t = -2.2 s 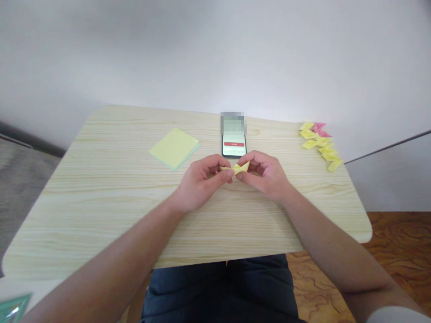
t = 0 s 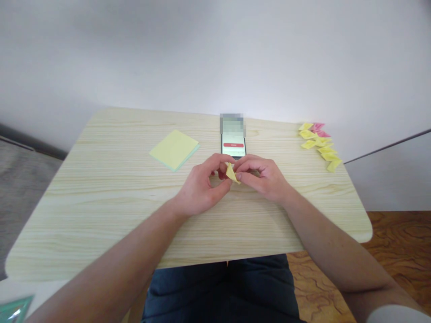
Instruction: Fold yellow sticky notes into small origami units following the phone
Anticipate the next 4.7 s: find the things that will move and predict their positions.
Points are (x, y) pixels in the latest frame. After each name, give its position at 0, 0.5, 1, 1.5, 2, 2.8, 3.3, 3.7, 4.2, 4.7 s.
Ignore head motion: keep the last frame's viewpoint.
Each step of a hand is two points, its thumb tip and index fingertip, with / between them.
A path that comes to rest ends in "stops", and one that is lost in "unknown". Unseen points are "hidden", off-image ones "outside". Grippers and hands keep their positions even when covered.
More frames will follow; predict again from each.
folded yellow origami unit: (232, 173) (237, 175) (237, 180) (238, 168) (239, 163) (238, 163) (238, 163) (235, 164) (230, 161) (230, 162)
left hand: (231, 182)/(236, 164) (235, 179)/(240, 164) (235, 177)/(241, 166) (232, 171)/(242, 153) (235, 174)/(234, 166) (236, 175)/(231, 168) (235, 174)/(231, 167) (236, 174)/(229, 171) (233, 169)/(229, 167) (232, 173)/(228, 151)
right hand: (237, 176)/(236, 178) (240, 176)/(240, 179) (239, 184)/(238, 185) (239, 170)/(238, 170) (236, 171)/(237, 171) (237, 171)/(236, 172) (236, 171)/(237, 174) (237, 171)/(235, 172) (239, 169)/(235, 164) (236, 175)/(238, 174)

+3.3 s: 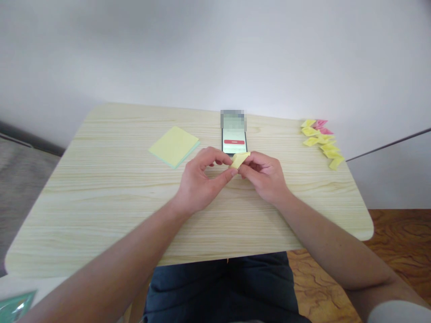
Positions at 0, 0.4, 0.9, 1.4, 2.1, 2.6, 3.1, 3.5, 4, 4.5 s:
left hand: (237, 171)/(232, 164) (237, 171)/(230, 168) (234, 166)/(231, 164) (234, 170)/(229, 147) (231, 166)/(226, 157) (232, 169)/(227, 164) (235, 169)/(228, 167) (236, 173)/(231, 169) (235, 172)/(223, 167) (232, 170)/(224, 165)
right hand: (237, 168)/(239, 171) (238, 168)/(236, 169) (240, 166)/(236, 161) (238, 172)/(239, 171) (240, 168)/(241, 166) (242, 167)/(243, 166) (240, 169)/(243, 166) (239, 171)/(241, 167) (237, 171)/(243, 166) (239, 167)/(239, 157)

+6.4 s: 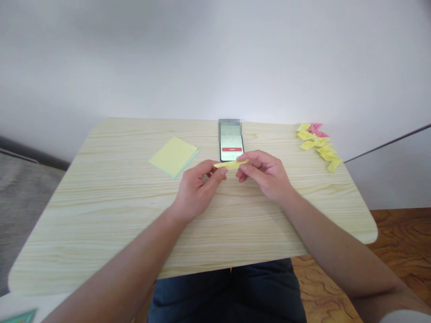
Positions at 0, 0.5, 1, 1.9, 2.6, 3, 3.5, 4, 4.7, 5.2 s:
folded yellow origami unit: (231, 165) (228, 170) (230, 170) (233, 181) (232, 188) (231, 185) (229, 185) (231, 187) (231, 196) (232, 201)
left hand: (226, 170)/(227, 176) (226, 176)/(226, 167) (228, 177)/(228, 167) (232, 183)/(232, 179) (227, 188)/(231, 186) (227, 186)/(229, 187) (221, 181)/(231, 182) (220, 191)/(221, 189) (222, 190)/(222, 191) (228, 192)/(226, 194)
right hand: (243, 167)/(237, 160) (238, 170)/(235, 169) (239, 172)/(234, 169) (239, 178)/(238, 182) (236, 187)/(236, 189) (234, 186)/(236, 185) (234, 192)/(235, 190) (239, 179)/(230, 174) (236, 193)/(229, 193) (238, 196)/(233, 197)

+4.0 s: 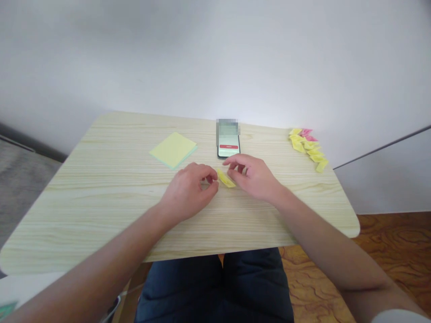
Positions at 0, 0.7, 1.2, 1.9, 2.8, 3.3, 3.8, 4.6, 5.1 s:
folded yellow origami unit: (226, 179) (225, 188) (226, 192) (229, 194) (230, 194) (229, 193) (224, 194) (226, 196) (227, 198)
left hand: (215, 182)/(217, 181) (217, 182)/(217, 183) (222, 184)/(221, 187) (226, 188)/(223, 192) (227, 187)/(226, 189) (227, 186)/(226, 188) (215, 192)/(221, 194) (217, 196)/(222, 200) (219, 196)/(223, 199)
right hand: (234, 172)/(225, 167) (230, 185)/(224, 185) (232, 188)/(227, 189) (234, 192)/(232, 195) (237, 194)/(232, 195) (234, 194)/(233, 195) (231, 193)/(231, 195) (231, 196)/(231, 199) (232, 198)/(233, 198)

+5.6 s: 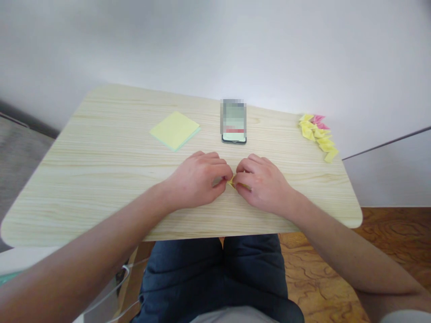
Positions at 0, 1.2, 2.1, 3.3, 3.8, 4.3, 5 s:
folded yellow origami unit: (231, 182) (244, 158) (320, 146) (310, 139) stops
left hand: (224, 181)/(227, 184) (227, 167)/(233, 167) (255, 166)/(265, 157) (225, 145)/(225, 139) (178, 138)/(171, 132) (175, 136)/(172, 133) (178, 123)/(190, 118)
right hand: (237, 183)/(238, 186) (251, 163)/(254, 150) (326, 150)/(321, 150) (323, 154)/(317, 151) (228, 168)/(223, 167) (195, 149)/(193, 137) (191, 147)/(189, 140)

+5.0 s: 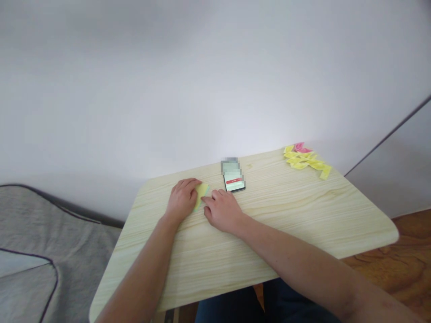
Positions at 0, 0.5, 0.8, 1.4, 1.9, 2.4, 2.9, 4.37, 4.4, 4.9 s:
yellow sticky note sheet: (201, 192) (199, 191) (199, 191) (187, 174) (197, 188) (231, 236) (236, 245) (237, 252) (236, 252) (231, 245)
left hand: (194, 190)/(201, 183) (193, 192)/(204, 184) (196, 189)/(200, 186) (171, 181)/(170, 178) (186, 190)/(182, 186) (224, 229)/(225, 227) (225, 249)/(239, 238) (224, 264)/(230, 249) (222, 263)/(228, 248) (222, 256)/(226, 247)
right hand: (205, 207)/(203, 201) (204, 206)/(202, 200) (204, 207)/(202, 200) (205, 209)/(206, 207) (227, 192)/(223, 177) (251, 237)/(244, 239) (259, 235)/(252, 236) (256, 239)/(254, 237) (255, 239)/(253, 236) (249, 232)/(252, 235)

